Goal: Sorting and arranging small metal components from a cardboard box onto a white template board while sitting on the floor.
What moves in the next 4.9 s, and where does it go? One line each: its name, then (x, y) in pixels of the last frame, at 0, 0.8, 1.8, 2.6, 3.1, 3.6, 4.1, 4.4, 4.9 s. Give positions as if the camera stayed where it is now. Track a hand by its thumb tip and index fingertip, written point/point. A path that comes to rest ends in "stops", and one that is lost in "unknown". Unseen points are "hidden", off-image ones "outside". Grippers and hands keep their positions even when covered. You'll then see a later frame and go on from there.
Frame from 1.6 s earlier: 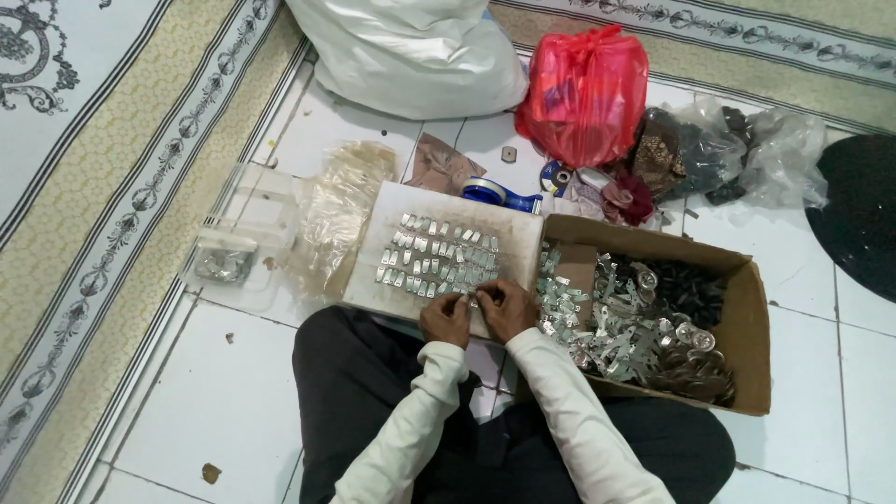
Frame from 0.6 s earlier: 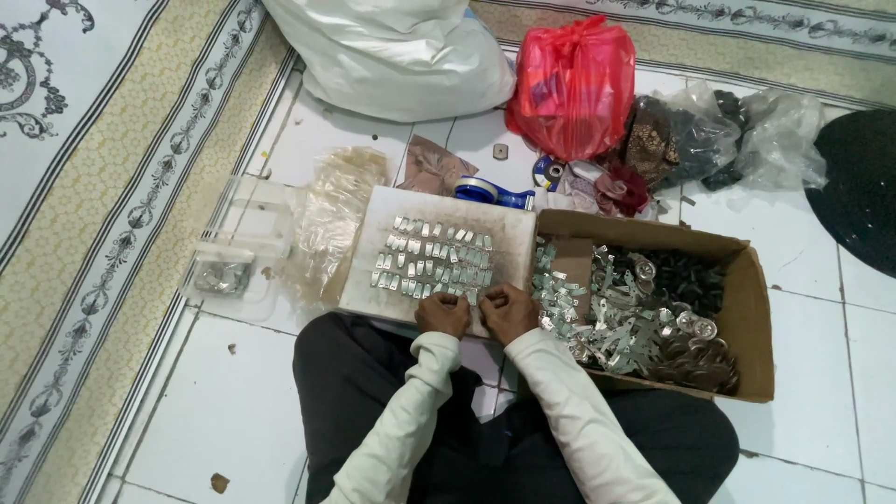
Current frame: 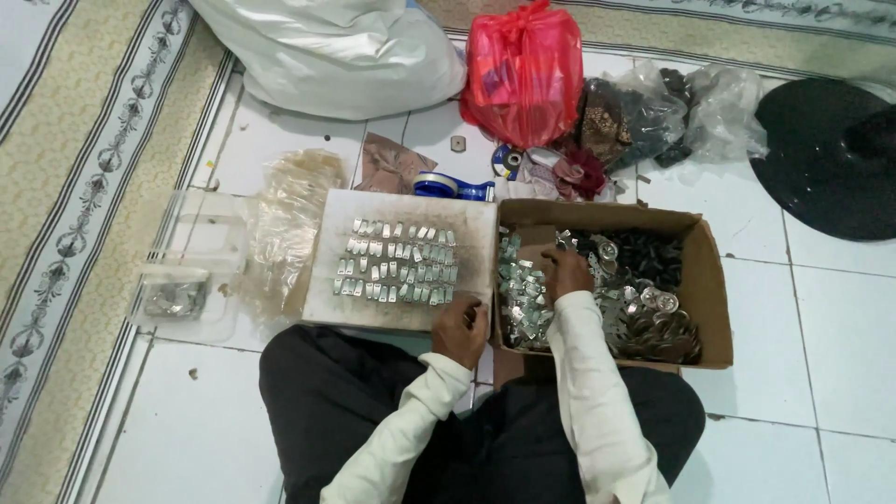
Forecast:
clear plastic bag: hidden hidden hidden (284, 275) (228, 277) (270, 323) (298, 324) (282, 333) (300, 334)
left hand: (482, 305)/(478, 302) (503, 341)/(502, 328) (481, 356)/(482, 344) (275, 302)/(252, 309) (230, 308)/(222, 302) (189, 362)/(192, 324) (232, 342)/(204, 324) (327, 357)/(322, 347) (319, 353)/(323, 352)
right hand: (548, 269)/(545, 255) (526, 251)/(530, 237) (459, 290)/(460, 277) (300, 299)/(295, 291) (358, 315)/(358, 304) (374, 288)/(375, 272) (391, 304)/(391, 300) (333, 352)/(338, 347) (346, 355)/(352, 349)

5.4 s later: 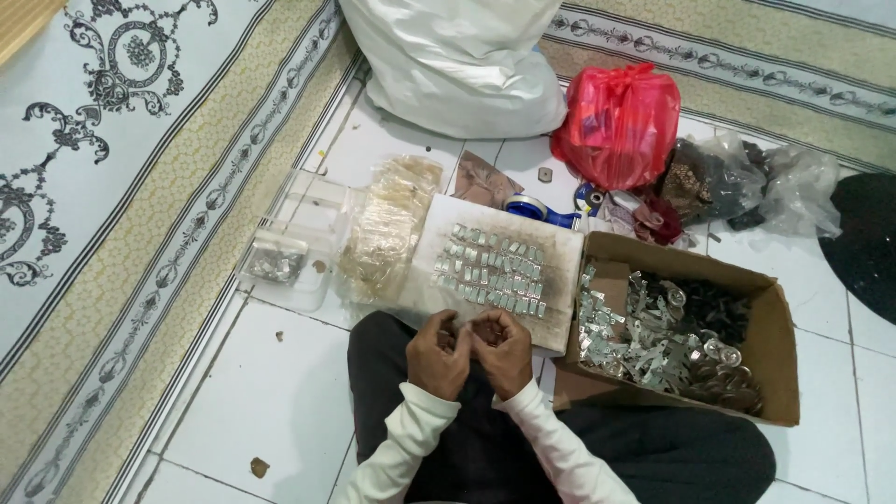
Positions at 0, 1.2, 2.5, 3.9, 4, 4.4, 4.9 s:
clear plastic bag: (441, 301) (456, 293) (450, 278) (467, 267) (460, 268) (437, 275) (423, 277)
small silver metal clips: (536, 253) (536, 253) (532, 247) (525, 233) hidden hidden hidden
left hand: (465, 325)/(455, 311) (463, 320)/(465, 312) (440, 299)/(440, 290) (445, 263)/(444, 255) (437, 264)/(435, 256) (413, 272)/(412, 264) (396, 274)/(396, 266)
right hand: (468, 328)/(475, 319) (480, 334)/(475, 330) (528, 246)/(535, 244) (527, 237)/(521, 228) (545, 231)/(543, 221) (509, 245)/(518, 256) (512, 244)/(522, 246)

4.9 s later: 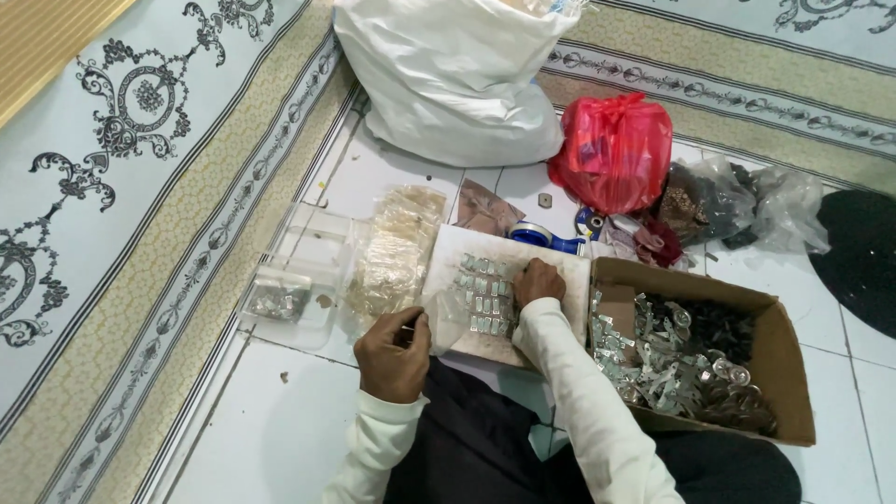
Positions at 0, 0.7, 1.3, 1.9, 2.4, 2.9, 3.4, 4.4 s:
clear plastic bag: (447, 319) (454, 319) (449, 322) (469, 313) (452, 314) (432, 324) (433, 324) (452, 307)
small silver metal clips: (519, 273) (534, 268) (530, 269) (484, 304) hidden hidden hidden hidden
small silver metal clips: hidden hidden hidden hidden (502, 267) (500, 266) (510, 263) (459, 298)
left hand: (419, 317)/(419, 309) (429, 318)/(431, 310) (423, 321)/(423, 312) (446, 314)/(446, 306) (428, 318)/(429, 309) (409, 322)/(411, 314) (409, 323)/(410, 314) (438, 306)/(436, 297)
right hand: (521, 274)/(531, 276) (535, 271)/(536, 269) (530, 268)/(535, 274) (487, 307)/(489, 293) (507, 262)/(516, 261) (496, 267)/(506, 264) (507, 271)/(517, 261) (468, 312)/(456, 302)

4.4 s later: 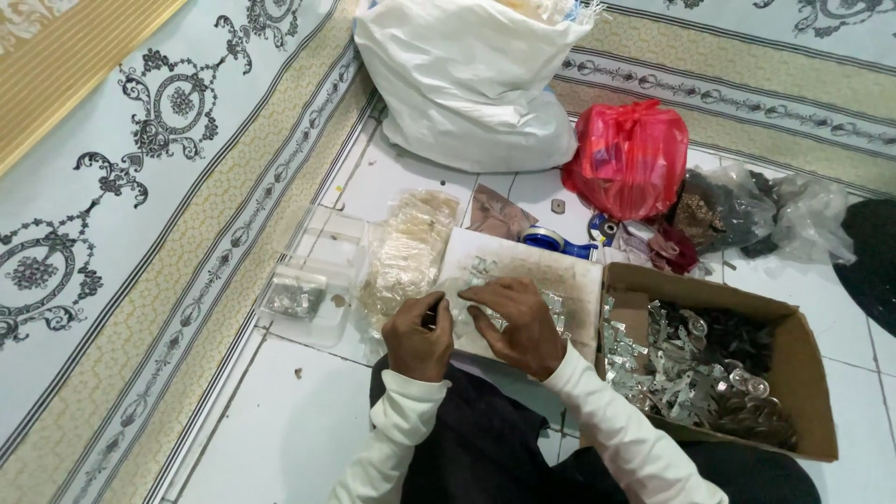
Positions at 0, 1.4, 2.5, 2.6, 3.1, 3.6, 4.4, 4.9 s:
clear plastic bag: (456, 304) (431, 315) (462, 314) (461, 314) (466, 348) (463, 384) (535, 315) (542, 310)
small silver metal clips: (480, 266) (487, 259) (472, 296) hidden hidden hidden hidden hidden
small silver metal clips: hidden hidden hidden hidden (562, 307) (551, 304) (593, 288) (568, 291)
left hand: (442, 302)/(441, 294) (412, 311)/(411, 304) (440, 307)/(439, 300) (438, 306)/(436, 298) (437, 334)/(437, 324) (432, 368)/(430, 352) (507, 310)/(509, 299) (514, 298)/(516, 289)
right hand: (471, 308)/(459, 297) (491, 266)/(496, 266) (479, 307)/(466, 295) (522, 288)/(511, 271) (559, 311)/(570, 310) (551, 305)/(556, 303) (593, 286)/(596, 275) (571, 299)/(571, 286)

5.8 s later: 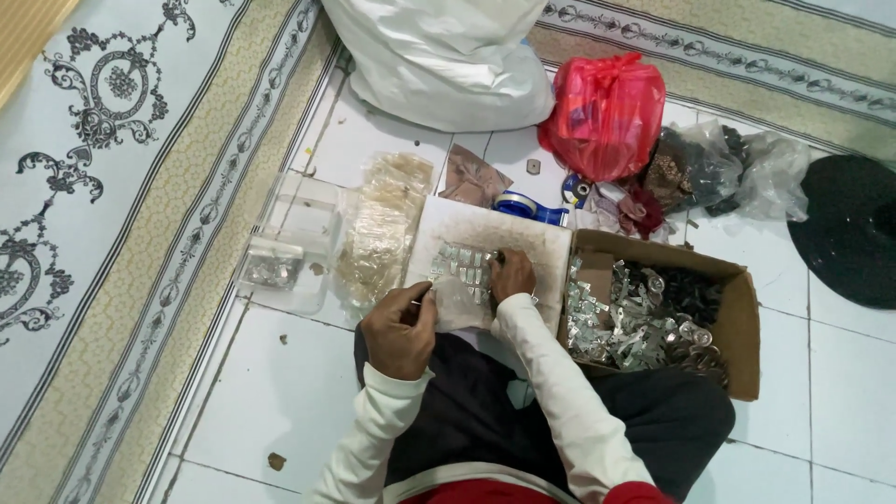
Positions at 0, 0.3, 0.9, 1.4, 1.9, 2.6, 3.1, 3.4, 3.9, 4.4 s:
clear plastic bag: (454, 304) (452, 305) (443, 305) (452, 294) (456, 300) (431, 299) (425, 300) (426, 299) (436, 297) (433, 296)
small silver metal clips: (498, 258) (498, 258) (503, 256) (495, 246) (454, 285) hidden hidden hidden hidden hidden
small silver metal clips: hidden hidden hidden hidden hidden (483, 257) (484, 257) (488, 254) (488, 236) hidden
left hand: (429, 291)/(430, 284) (426, 293)/(428, 286) (416, 296)/(418, 287) (428, 288)/(428, 280) (435, 291)/(435, 283) (408, 291)/(408, 281) (400, 293)/(400, 283) (400, 292)/(401, 283) (415, 291)/(415, 281) (408, 293)/(407, 283)
right hand: (490, 263)/(498, 255) (498, 263)/(500, 257) (499, 258)/(507, 251) (495, 245)/(495, 240) (458, 291)/(452, 279) (473, 261)/(494, 259) (472, 260)/(489, 253) (487, 258)/(491, 255) (492, 239)/(491, 233) (478, 260)/(467, 249)

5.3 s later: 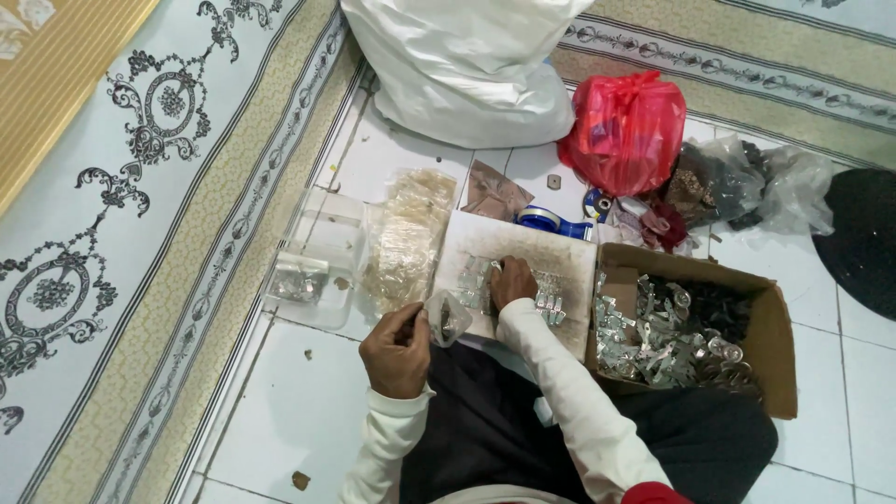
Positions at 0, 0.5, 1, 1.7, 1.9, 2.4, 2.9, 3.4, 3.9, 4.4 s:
clear plastic bag: (447, 316) (445, 317) (461, 311) (459, 314) (450, 318) (446, 319) (458, 318) (480, 325) (494, 348) (499, 353)
left hand: (419, 313)/(419, 305) (418, 314)/(418, 306) (435, 307)/(435, 297) (434, 308)/(434, 297) (425, 312)/(423, 303) (417, 314)/(415, 303) (432, 311)/(430, 303) (450, 315)/(450, 307) (462, 330)/(459, 319) (470, 336)/(465, 324)
right hand: (495, 270)/(503, 268) (500, 272)/(507, 266) (506, 263)/(505, 242) (481, 260)/(495, 257) (461, 261)/(497, 261) (476, 263)/(483, 256) (491, 249)/(488, 238) (522, 294)/(511, 287) (548, 303)/(568, 303) (553, 299)/(555, 293)

